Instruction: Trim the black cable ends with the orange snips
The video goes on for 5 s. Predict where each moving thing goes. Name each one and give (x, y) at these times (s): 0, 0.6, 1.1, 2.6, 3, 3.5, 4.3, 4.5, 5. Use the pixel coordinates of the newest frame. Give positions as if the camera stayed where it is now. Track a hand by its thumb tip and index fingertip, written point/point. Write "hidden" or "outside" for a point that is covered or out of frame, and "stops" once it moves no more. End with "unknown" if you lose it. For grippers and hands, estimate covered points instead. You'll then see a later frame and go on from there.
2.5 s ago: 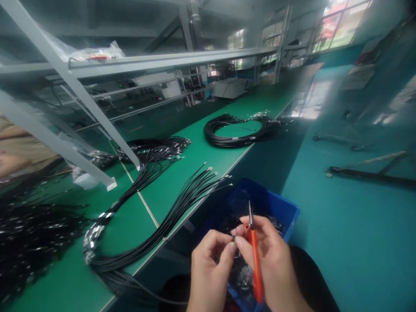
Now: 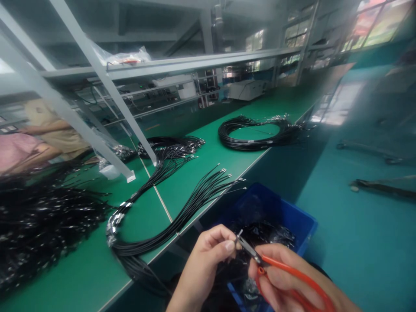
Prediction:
orange-handled snips: (280, 274) (274, 271) (293, 262) (316, 247) (304, 251) (299, 247) (282, 250) (282, 250) (280, 247)
black cable: hidden hidden hidden (220, 205) (276, 243) (268, 245) (258, 239) (258, 239) (255, 238)
left hand: (236, 243)/(238, 250) (237, 240)/(238, 248) (239, 241)/(240, 245) (211, 213)/(212, 207) (269, 240)/(275, 247) (267, 249)/(272, 251) (264, 242)/(260, 242) (260, 236)/(259, 246) (254, 233)/(251, 240)
right hand: (263, 272)/(254, 275) (252, 275)/(253, 275) (282, 261)/(267, 256) (290, 229)/(287, 220) (279, 236)/(281, 224) (276, 232)/(281, 218) (262, 235)/(267, 225) (260, 234)/(265, 225) (262, 232)/(263, 225)

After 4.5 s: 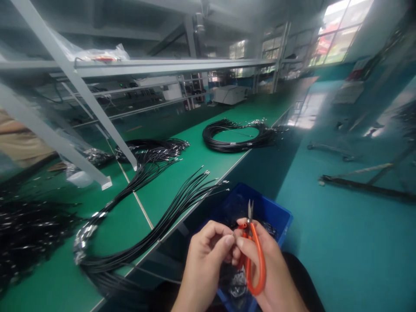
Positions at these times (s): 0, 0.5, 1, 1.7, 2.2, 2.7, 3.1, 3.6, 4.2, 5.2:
orange-handled snips: (254, 245) (253, 243) (251, 240) (252, 258) (245, 241) (247, 241) (249, 242) (249, 242) (250, 248) (253, 255)
black cable: (234, 237) (232, 237) (226, 231) (226, 227) (224, 228) (226, 234) (228, 237) (229, 236) (224, 235) (228, 253)
left hand: (235, 234)/(235, 244) (230, 233)/(228, 239) (224, 239)/(229, 238) (229, 236)/(231, 240) (228, 234)/(226, 236) (222, 238)/(228, 238) (224, 244)/(230, 238) (226, 244)/(231, 239) (225, 240)/(225, 245) (229, 257)/(227, 263)
right hand: (235, 233)/(241, 224) (238, 230)/(239, 223) (238, 231)/(238, 222) (246, 236)/(244, 236) (234, 228)/(238, 223) (231, 234)/(238, 224) (232, 234)/(240, 223) (231, 235)/(241, 223) (233, 238)/(244, 227) (232, 242)/(243, 225)

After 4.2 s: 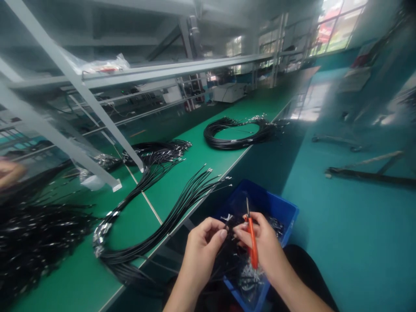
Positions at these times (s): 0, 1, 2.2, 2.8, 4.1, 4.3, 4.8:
orange-handled snips: (252, 236) (253, 239) (241, 242) (238, 241) (244, 254) (242, 256) (241, 258)
black cable: (228, 225) (230, 238) (224, 229) (215, 226) (216, 222) (218, 224) (221, 222)
left hand: (228, 229)/(228, 233) (232, 242)/(230, 248) (215, 235)/(227, 230) (219, 232)/(219, 238) (219, 226)/(220, 227) (221, 228)/(221, 229) (220, 226)/(223, 229)
right hand: (235, 227)/(246, 217) (233, 228)/(243, 214) (238, 236)/(236, 227) (238, 240)/(234, 230) (227, 251)/(228, 254) (225, 253)/(227, 255) (229, 261)/(235, 252)

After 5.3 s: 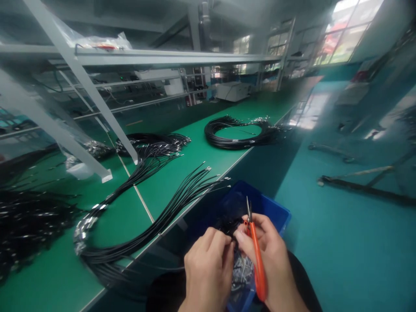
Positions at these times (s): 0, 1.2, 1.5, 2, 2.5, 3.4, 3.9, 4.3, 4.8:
orange-handled snips: (255, 249) (247, 265) (249, 263) (248, 260) (247, 239) (240, 248) (242, 250) (245, 264) (246, 262)
black cable: (233, 240) (216, 232) (217, 231) (217, 231) (224, 237) (220, 237) (212, 234) stops
left hand: (229, 242)/(232, 250) (216, 235)/(216, 239) (218, 236)/(216, 240) (217, 235)/(216, 240) (224, 242)/(221, 249) (223, 242)/(217, 253) (212, 235)/(211, 244) (207, 236)/(207, 245) (209, 238)/(208, 246)
right hand: (234, 233)/(245, 219) (236, 272)/(229, 265) (231, 261)/(228, 269) (230, 257)/(229, 264) (228, 229)/(236, 214) (221, 236)/(232, 219) (225, 250)/(227, 230) (247, 266)/(230, 264) (237, 261)/(225, 264)

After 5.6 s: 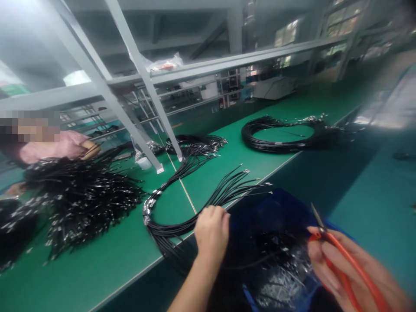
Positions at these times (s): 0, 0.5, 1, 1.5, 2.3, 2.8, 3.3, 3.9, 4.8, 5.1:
orange-handled snips: (341, 256) (340, 253) (342, 252) (339, 263) (310, 266) (309, 261) (302, 254) (303, 253) (307, 258) (305, 268)
black cable: hidden (200, 192) (249, 236) (302, 250) (287, 248) (283, 249) (269, 236) (279, 248) (277, 246) (274, 241)
left hand: (229, 219)/(231, 221) (203, 198)/(204, 197) (335, 244)/(349, 249) (302, 253)/(297, 261) (290, 249)/(286, 254) (283, 246)/(280, 252) (261, 237)/(271, 237) (280, 251)/(276, 259) (279, 250)/(272, 257) (278, 249)/(272, 256)
right hand: (321, 246)/(312, 234) (321, 242)/(319, 230) (318, 245)/(315, 234) (311, 242)/(315, 228) (287, 247)/(291, 234) (290, 246)/(291, 235) (287, 237)/(288, 230) (280, 231)/(289, 222) (279, 237)/(289, 225) (284, 244)/(291, 230)

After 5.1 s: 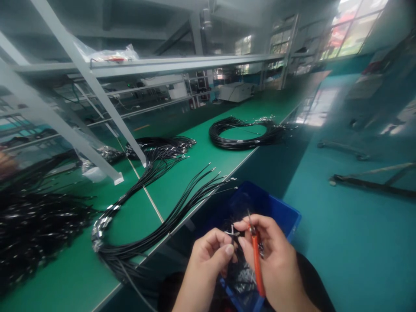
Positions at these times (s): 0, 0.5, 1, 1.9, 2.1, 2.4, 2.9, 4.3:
orange-handled snips: (256, 255) (252, 250) (248, 267) (250, 267) (248, 266) (249, 265) (266, 251) (259, 257)
black cable: (233, 237) (226, 235) (222, 229) (223, 227) (225, 231) (226, 230) (237, 234) (232, 234)
left hand: (236, 244)/(232, 252) (228, 240)/(226, 247) (223, 235)/(224, 237) (225, 233)/(225, 234) (226, 235)/(226, 237) (227, 236)/(227, 238) (233, 239)/(238, 243) (230, 242)/(230, 250)
right hand: (240, 238)/(245, 223) (246, 244)/(245, 232) (230, 272)/(230, 264) (230, 273)/(232, 267) (228, 267)/(229, 264) (229, 260)/(231, 263) (245, 238)/(251, 224) (243, 241)/(246, 229)

